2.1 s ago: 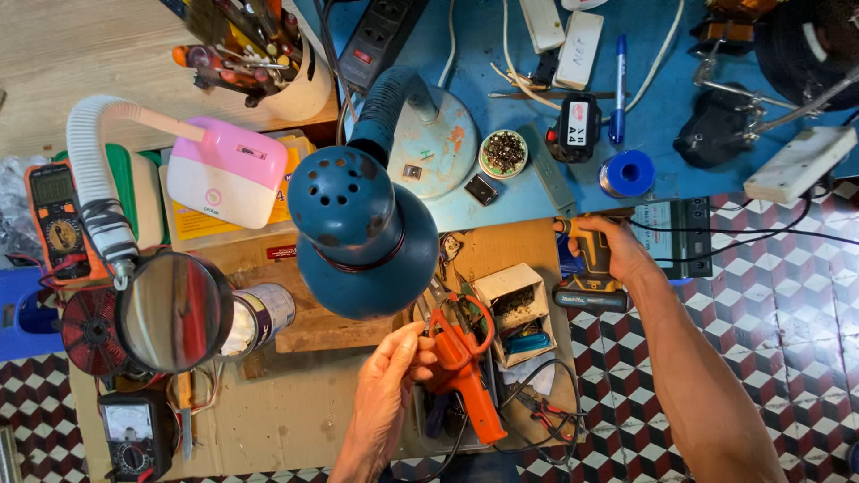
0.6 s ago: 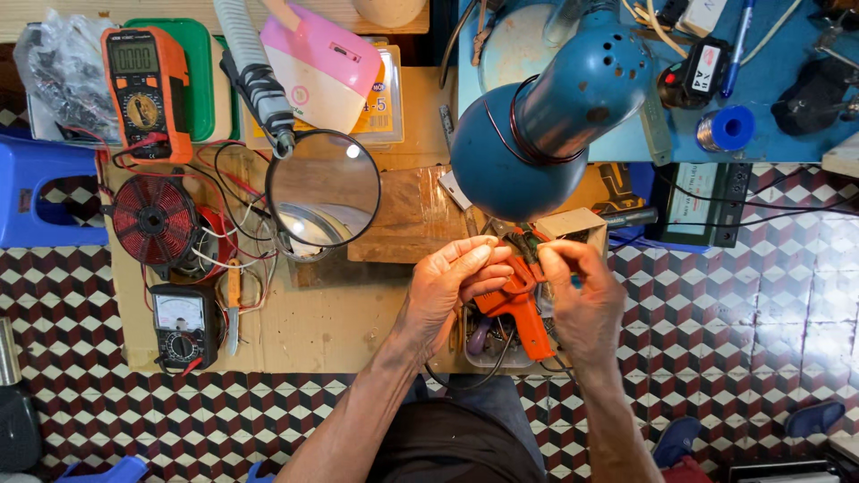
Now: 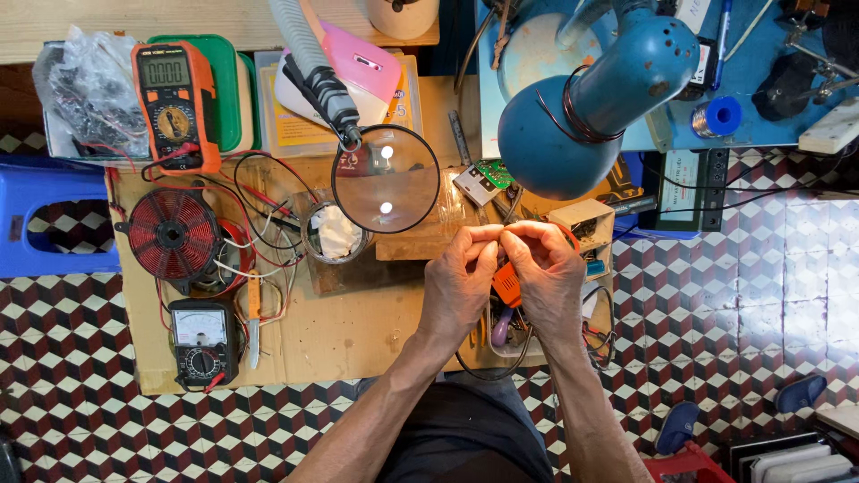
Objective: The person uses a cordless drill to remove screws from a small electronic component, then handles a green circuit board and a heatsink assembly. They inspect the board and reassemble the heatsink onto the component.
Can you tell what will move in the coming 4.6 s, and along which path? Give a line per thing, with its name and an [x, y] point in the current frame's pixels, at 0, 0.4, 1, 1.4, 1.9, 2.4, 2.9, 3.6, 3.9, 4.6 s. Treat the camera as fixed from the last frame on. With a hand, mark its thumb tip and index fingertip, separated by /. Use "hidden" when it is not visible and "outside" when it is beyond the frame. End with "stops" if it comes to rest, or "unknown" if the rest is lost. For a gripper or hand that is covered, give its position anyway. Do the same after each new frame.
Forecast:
small white component: [502, 231] [501, 218] [521, 219] [518, 237] [510, 229] [520, 231] stops
left hand: [492, 242]/[497, 231] [494, 233]/[490, 210] [509, 250]/[516, 211] [512, 246]/[512, 244] [502, 234]/[506, 227] [506, 234]/[518, 234] [509, 231]/[519, 235] [508, 231]/[520, 236] stops
right hand: [508, 238]/[508, 230] [509, 231]/[508, 222] [522, 232]/[518, 237] [522, 241]/[528, 237] [528, 273]/[532, 264] [536, 233]/[525, 227] [537, 239]/[531, 227] [532, 238]/[528, 226] stops

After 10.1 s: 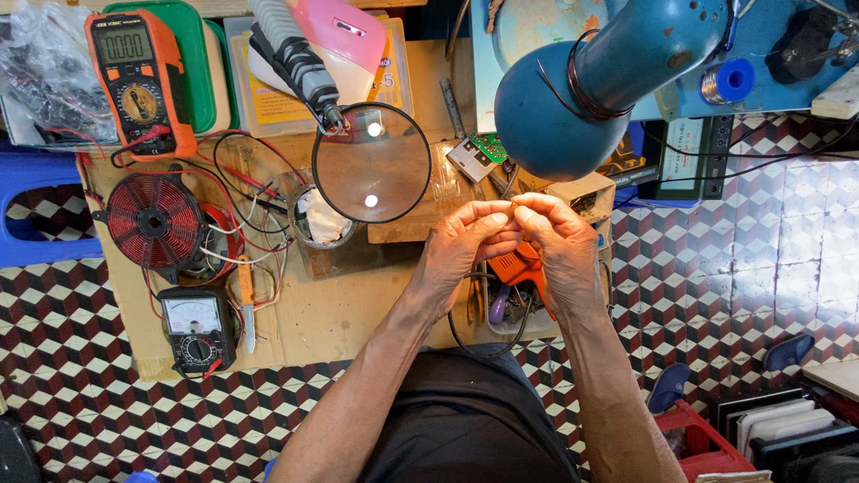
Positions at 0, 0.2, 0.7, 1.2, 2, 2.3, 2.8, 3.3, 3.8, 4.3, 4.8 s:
yellow and black cordless drill: [627, 157] [627, 157] [627, 157] [627, 157] [612, 172] [667, 171] [753, 289] [611, 339] [605, 335] stops
small white component: [511, 212] [515, 212] [518, 215] [495, 207] [514, 223] [512, 229] [519, 221] [494, 213] stops
left hand: [496, 215]/[511, 209] [501, 219]/[512, 211] [513, 221]/[514, 204] [492, 216]/[490, 197] [505, 226]/[505, 221] [503, 231]/[506, 228] [511, 226]/[513, 214] [487, 216]/[490, 208] stops
right hand: [527, 213]/[519, 200] [528, 213]/[520, 200] [524, 216]/[515, 200] [624, 177]/[627, 165] [580, 150]/[593, 131] [638, 183]/[647, 175] [699, 302]/[716, 288] [566, 327]/[561, 320] [557, 323]/[547, 303] stops

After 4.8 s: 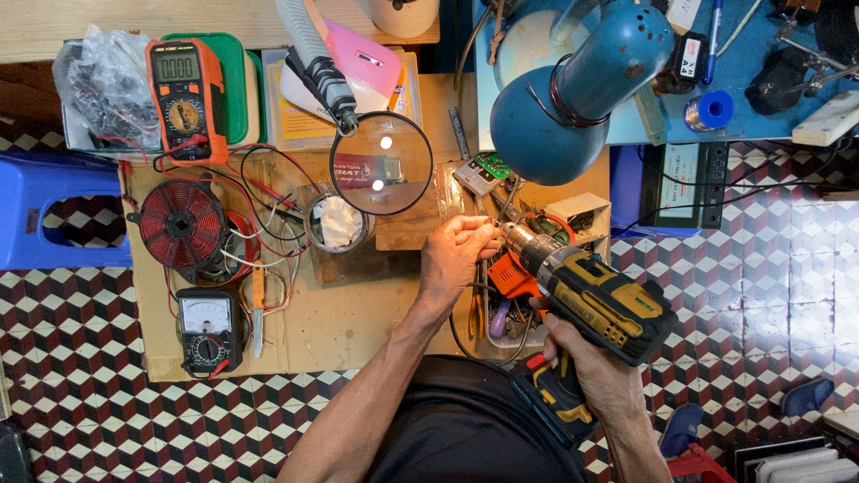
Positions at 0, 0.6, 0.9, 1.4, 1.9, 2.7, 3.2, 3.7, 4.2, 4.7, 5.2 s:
small white component: [491, 225] [500, 229] [498, 229] [502, 231] [491, 224] [485, 196] [489, 195] stops
left hand: [487, 225]/[490, 220] [503, 231]/[502, 231] [500, 229]/[498, 227] [505, 232]/[503, 232] [489, 226]/[489, 222] [480, 199]/[483, 196] stops
right hand: [551, 320]/[543, 307] [546, 315]/[542, 314] [544, 318]/[540, 319] [550, 319]/[546, 318] [550, 327]/[545, 323] [561, 312]/[552, 298] stops

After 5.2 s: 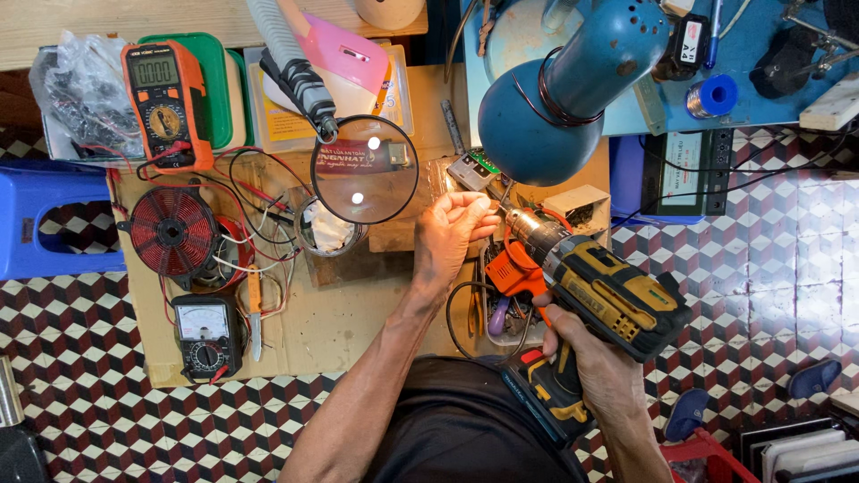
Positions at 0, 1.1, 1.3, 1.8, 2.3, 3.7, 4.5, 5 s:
yellow and black cordless drill: [597, 314] [594, 309] [588, 310] [592, 313] [588, 310] [585, 310] [576, 307] [576, 310]
left hand: [481, 200]/[484, 200] [492, 212]/[491, 210] [491, 211]/[490, 209] [491, 215]/[490, 212] [489, 214]/[489, 211] [474, 207]/[476, 205] stops
right hand: [554, 311]/[545, 299] [547, 306]/[544, 305] [543, 305]/[537, 305] [549, 306]/[548, 299] [544, 305]/[540, 305] [542, 308]/[539, 293] [532, 300]/[529, 296] [530, 301]/[526, 304]

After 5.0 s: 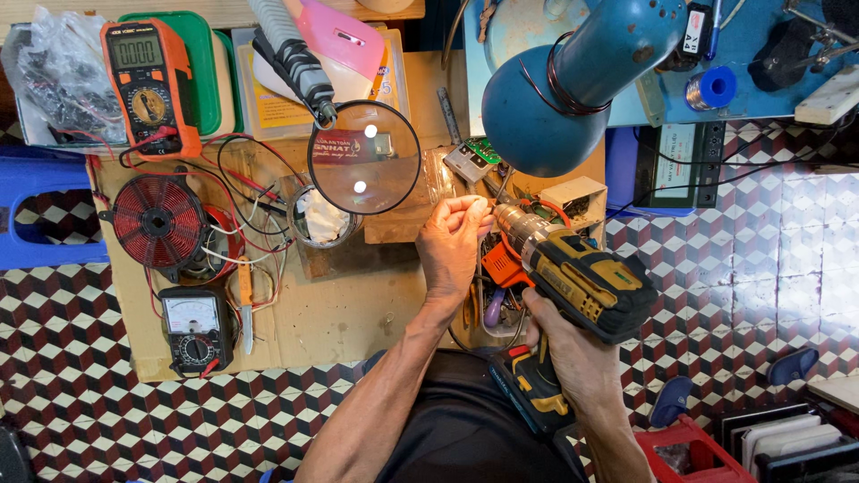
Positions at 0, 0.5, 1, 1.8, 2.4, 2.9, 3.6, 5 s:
yellow and black cordless drill: [577, 306] [585, 307] [623, 331] [605, 332] [590, 324] [593, 324] [593, 320] [583, 309]
small white component: [485, 203] [483, 204] [452, 198] [486, 210] stops
left hand: [479, 204]/[480, 201] [478, 205]/[479, 202] [452, 203]/[454, 201] [477, 211]/[477, 194] [479, 214]/[479, 204] [482, 210]/[482, 202] [481, 211]/[482, 204] [487, 216]/[485, 209]
right hand: [530, 297]/[526, 300] [537, 297]/[535, 294] [576, 324]/[570, 306] [558, 329]/[547, 314] [545, 323]/[536, 315] [548, 320]/[543, 304] [544, 317]/[539, 312] [536, 303]/[531, 301]

